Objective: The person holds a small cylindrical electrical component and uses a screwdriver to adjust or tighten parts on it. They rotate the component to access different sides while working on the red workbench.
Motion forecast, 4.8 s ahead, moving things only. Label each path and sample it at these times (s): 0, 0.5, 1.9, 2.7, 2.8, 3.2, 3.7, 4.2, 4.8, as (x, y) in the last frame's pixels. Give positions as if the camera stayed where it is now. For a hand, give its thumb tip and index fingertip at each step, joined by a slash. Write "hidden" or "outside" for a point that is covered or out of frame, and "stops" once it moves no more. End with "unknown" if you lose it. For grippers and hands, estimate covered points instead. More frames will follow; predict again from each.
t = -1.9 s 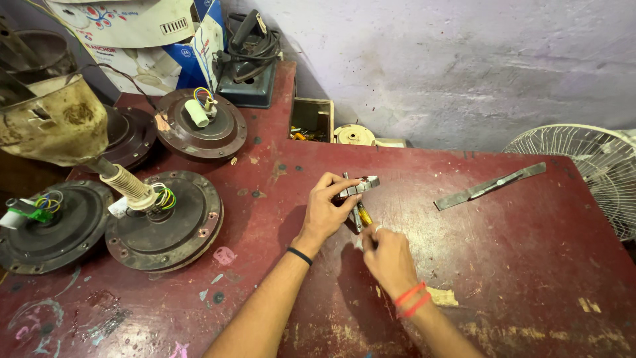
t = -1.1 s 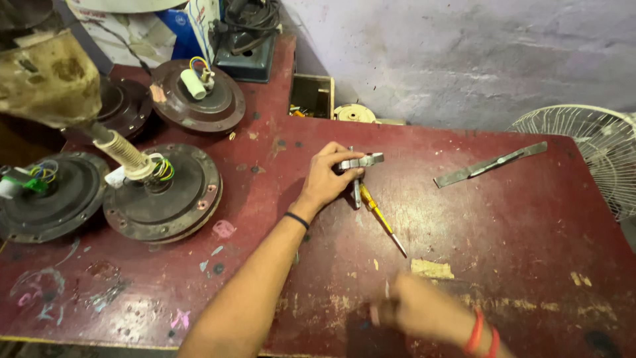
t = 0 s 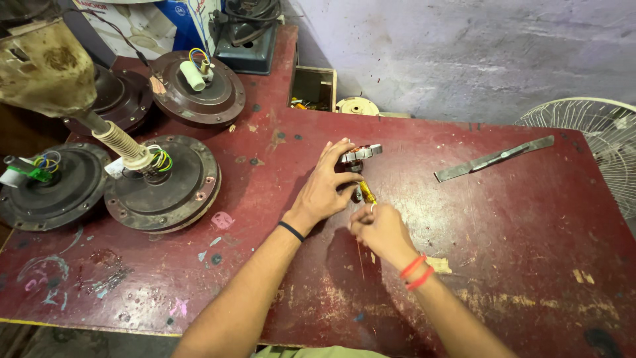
left hand: (355, 189)/(361, 180) (356, 181)/(358, 171) (361, 163)/(364, 141) (366, 164)/(369, 144) (368, 165)/(370, 145) (372, 161)/(373, 144) (373, 161)/(371, 146) (366, 165)/(366, 146) (363, 161)/(363, 145)
right hand: (356, 226)/(352, 227) (373, 154)/(376, 157) (378, 154)/(379, 153) (380, 193)/(378, 191) (380, 192)/(381, 189) (375, 189)/(375, 187) (375, 188)/(376, 186) (376, 207)/(373, 203) (370, 176)/(378, 167)

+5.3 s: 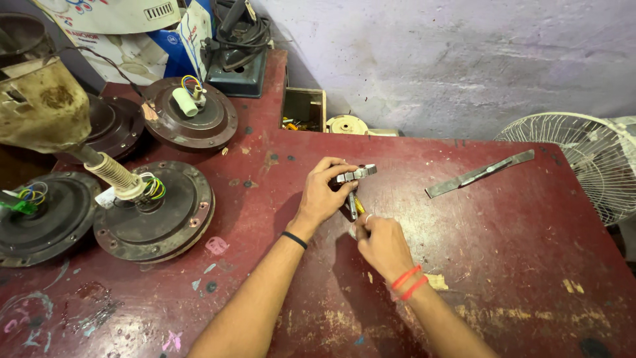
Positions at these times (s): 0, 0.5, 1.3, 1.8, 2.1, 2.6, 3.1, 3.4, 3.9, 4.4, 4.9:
yellow tester screwdriver: (361, 210) (361, 210) (361, 210) (361, 210) (361, 210) (361, 210) (361, 210) (361, 210) (373, 221) (441, 122) (379, 109)
left hand: (354, 185)/(354, 168) (357, 189)/(355, 167) (334, 186)/(347, 171) (344, 183)/(349, 162) (349, 186)/(351, 163) (353, 188)/(354, 170) (353, 186)/(352, 166) stops
right hand: (363, 230)/(358, 228) (360, 241)/(355, 241) (356, 162)/(360, 163) (359, 168)/(361, 166) (365, 181)/(366, 176) (367, 204)/(366, 202) (365, 210)/(367, 205) (382, 228)/(389, 216) (393, 256)/(395, 258) (413, 164)/(417, 156) (363, 152)/(370, 149)

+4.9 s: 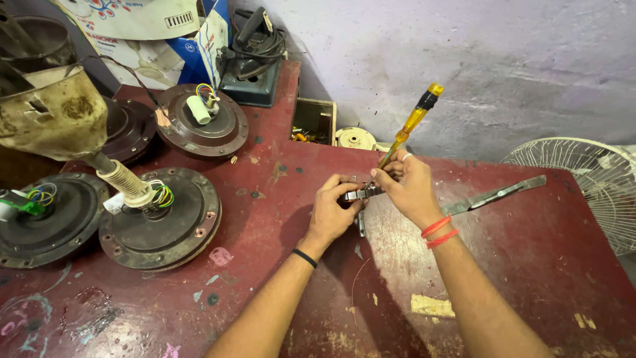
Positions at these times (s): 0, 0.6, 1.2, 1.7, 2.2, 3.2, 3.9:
yellow tester screwdriver: (402, 137) (406, 135) (443, 206) (436, 211) (413, 230) hidden (380, 244)
right hand: (375, 171)/(381, 168) (375, 167)/(385, 163) (392, 202)/(402, 200) (389, 200)/(394, 197) (393, 256)/(398, 257) (369, 217)/(372, 222) (363, 274)/(364, 273)

